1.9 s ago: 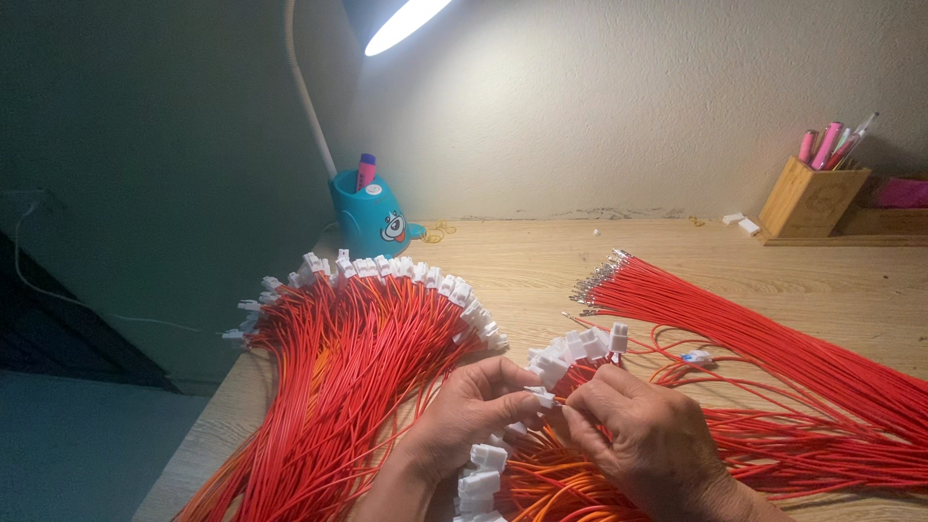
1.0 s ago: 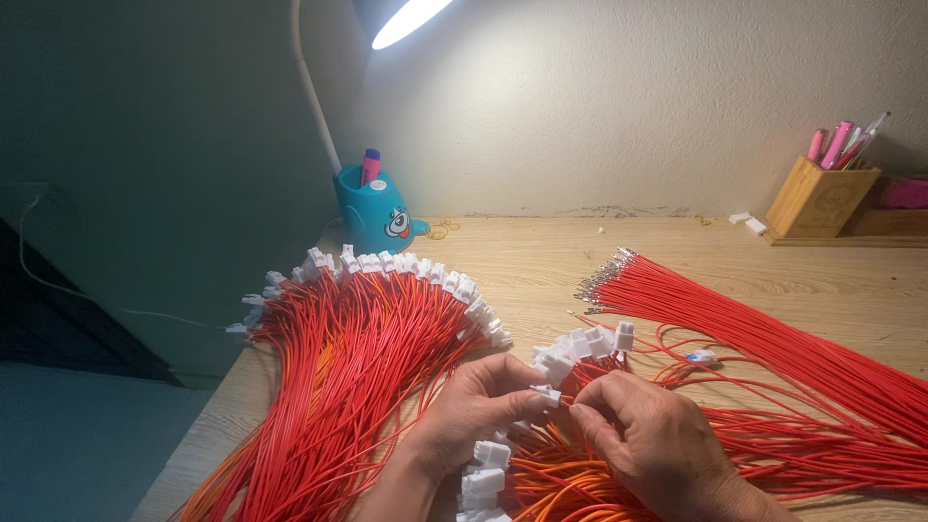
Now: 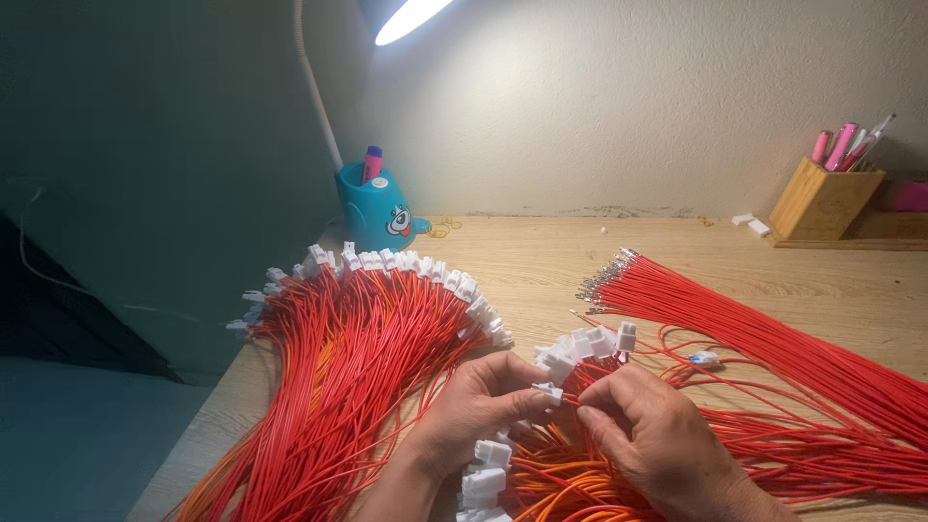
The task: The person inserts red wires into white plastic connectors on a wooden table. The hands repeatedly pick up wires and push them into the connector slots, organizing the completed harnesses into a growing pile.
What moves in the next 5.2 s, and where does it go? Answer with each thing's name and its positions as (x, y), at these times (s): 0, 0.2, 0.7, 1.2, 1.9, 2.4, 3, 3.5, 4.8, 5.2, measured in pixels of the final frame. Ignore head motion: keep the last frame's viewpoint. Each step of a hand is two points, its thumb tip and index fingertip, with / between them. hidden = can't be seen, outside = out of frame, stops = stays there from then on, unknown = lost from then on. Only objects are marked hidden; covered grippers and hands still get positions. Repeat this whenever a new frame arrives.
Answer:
left hand: (548, 400)/(544, 383) (548, 399)/(545, 383) (551, 397)/(545, 383) (548, 400)/(546, 385) (550, 401)/(547, 387) (552, 399)/(546, 389) (550, 399)/(546, 387) (552, 403)/(546, 389) (530, 365)/(531, 366) (518, 397)/(521, 375)
right hand: (586, 413)/(589, 417) (585, 410)/(588, 416) (584, 413)/(589, 420) (581, 411)/(585, 420) (580, 411)/(587, 420) (581, 411)/(587, 421) (582, 412)/(588, 423) (580, 412)/(587, 424) (568, 428)/(571, 435) (547, 436)/(573, 433)

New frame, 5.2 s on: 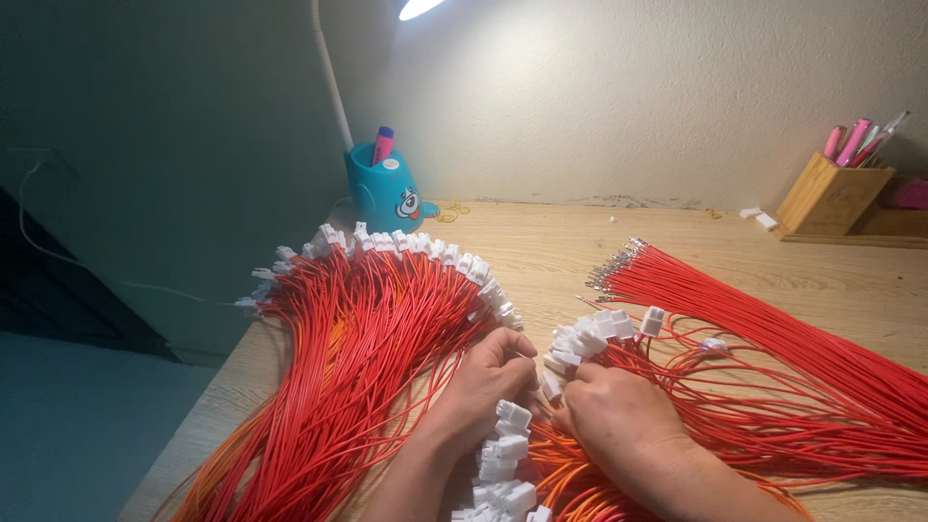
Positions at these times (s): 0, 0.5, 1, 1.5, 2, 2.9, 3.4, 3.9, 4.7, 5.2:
left hand: (531, 377)/(533, 356) (545, 354)/(544, 352) (561, 370)/(551, 383) (528, 416)/(550, 376) (509, 357)/(554, 380) (564, 375)/(552, 398) (563, 388)/(567, 374) (545, 359)/(541, 370) (564, 389)/(570, 373) (563, 391)/(569, 376)
right hand: (555, 418)/(581, 415) (558, 411)/(576, 413) (568, 412)/(579, 411) (555, 413)/(572, 417) (534, 403)/(573, 416) (560, 420)/(571, 413) unknown

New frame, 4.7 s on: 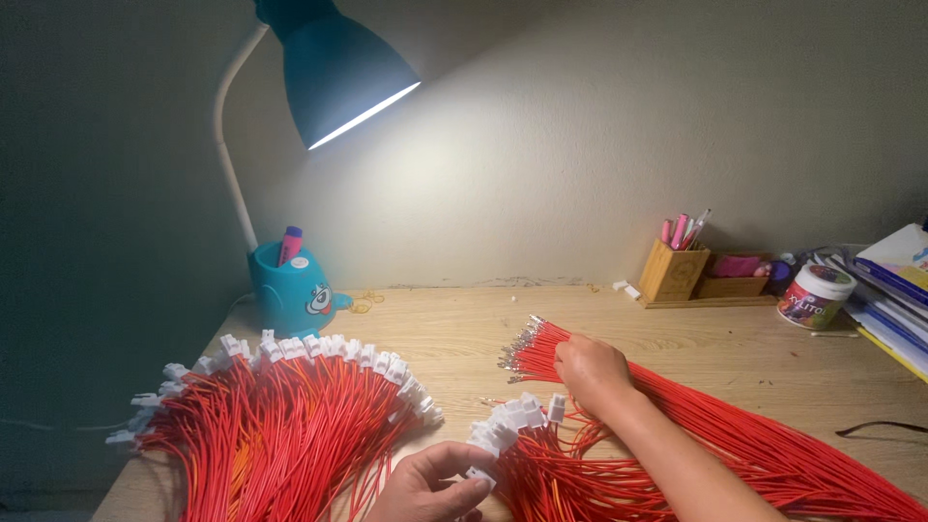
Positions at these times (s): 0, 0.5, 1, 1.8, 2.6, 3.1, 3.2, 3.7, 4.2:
white plastic connector: (481, 477) (484, 480) (485, 485) (489, 486) (496, 493) stops
red wire with metal terminal: hidden (585, 421) (519, 505) (515, 495) (516, 496) (520, 502) stops
left hand: (488, 483)/(492, 464) (487, 489)/(491, 471) (483, 488)/(489, 473) (487, 491)/(490, 474) (493, 503)/(495, 483) stops
right hand: (559, 356)/(570, 373) (606, 424)/(595, 411) (528, 511)/(530, 518) (524, 497)/(527, 513) (522, 498)/(528, 520) (521, 501)/(519, 520) (528, 503)/(530, 517) (525, 507)/(535, 514) (530, 511)/(541, 516)

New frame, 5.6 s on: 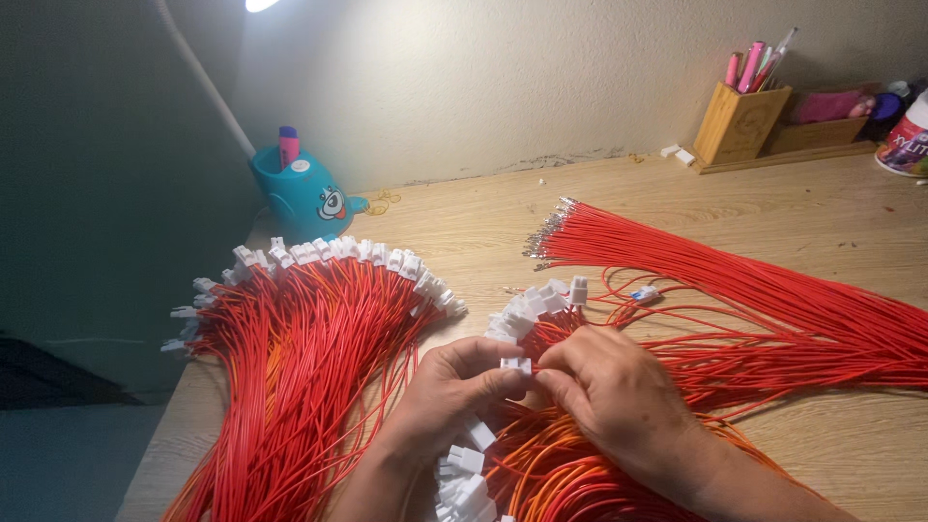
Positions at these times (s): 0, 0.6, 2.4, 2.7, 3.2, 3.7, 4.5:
red wire with metal terminal: hidden hidden hidden hidden hidden (583, 377) (550, 387)
left hand: (519, 377)/(519, 355) (469, 337)/(520, 337) (511, 375)/(524, 362) (510, 372)/(525, 361) (511, 372)/(523, 360) (505, 368)/(511, 355) (504, 370)/(506, 358)
right hand: (538, 376)/(544, 382) (508, 402)/(531, 402) (585, 243)/(595, 254) (617, 239)/(622, 245) (593, 255)/(600, 264) (625, 389)/(621, 381) (572, 390)/(584, 406)

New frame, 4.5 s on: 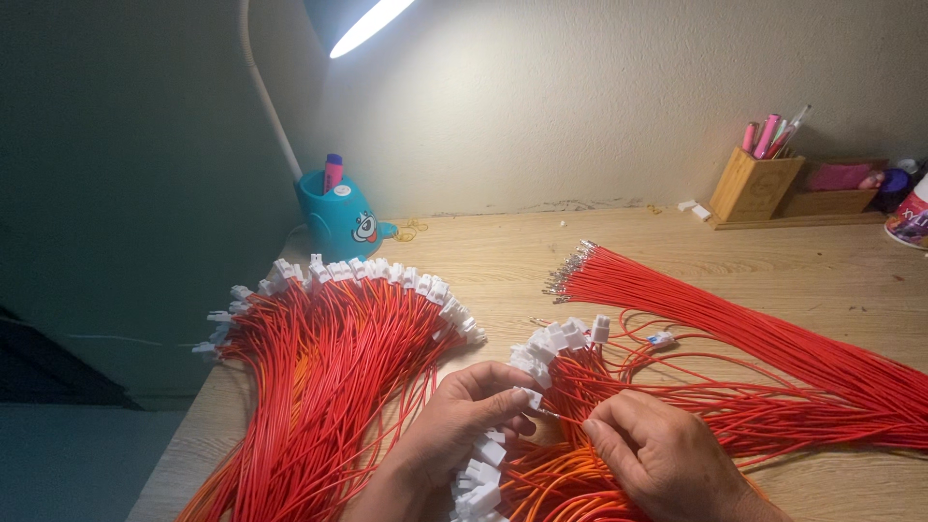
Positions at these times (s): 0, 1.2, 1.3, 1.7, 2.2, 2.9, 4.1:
red wire with metal terminal: (568, 419) (569, 414) (569, 415) (558, 414) (552, 410) stops
right hand: (590, 424)/(601, 442) (596, 422)/(601, 434) (589, 420)/(598, 435) (565, 418)/(566, 422) (561, 413)/(564, 419) (564, 410)/(574, 422) (559, 411)/(566, 424)

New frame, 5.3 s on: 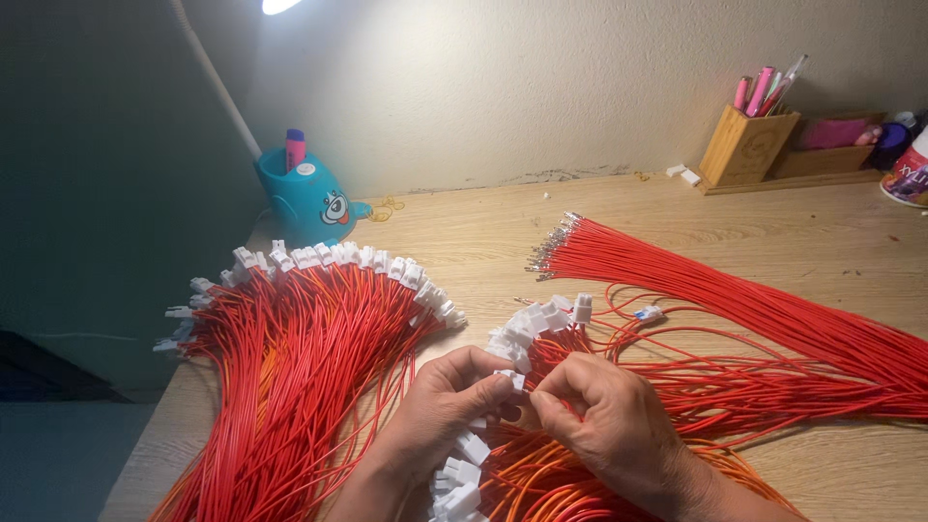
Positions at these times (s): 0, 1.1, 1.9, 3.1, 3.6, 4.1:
white plastic connector: (510, 380) (527, 386) (545, 412) (559, 424) stops
red wire with metal terminal: (531, 391) (545, 393) (580, 425) (585, 429) (589, 422) (592, 431)
left hand: (509, 382)/(510, 376) (521, 384)/(518, 380) (547, 416)/(543, 401) (560, 432)/(551, 416) (565, 421)/(558, 410) (563, 432)/(555, 416)
right hand: (538, 396)/(548, 410) (541, 393)/(555, 402) (583, 426)/(598, 430) (594, 430)/(603, 443) (601, 427)/(605, 438) (600, 434)/(611, 444)

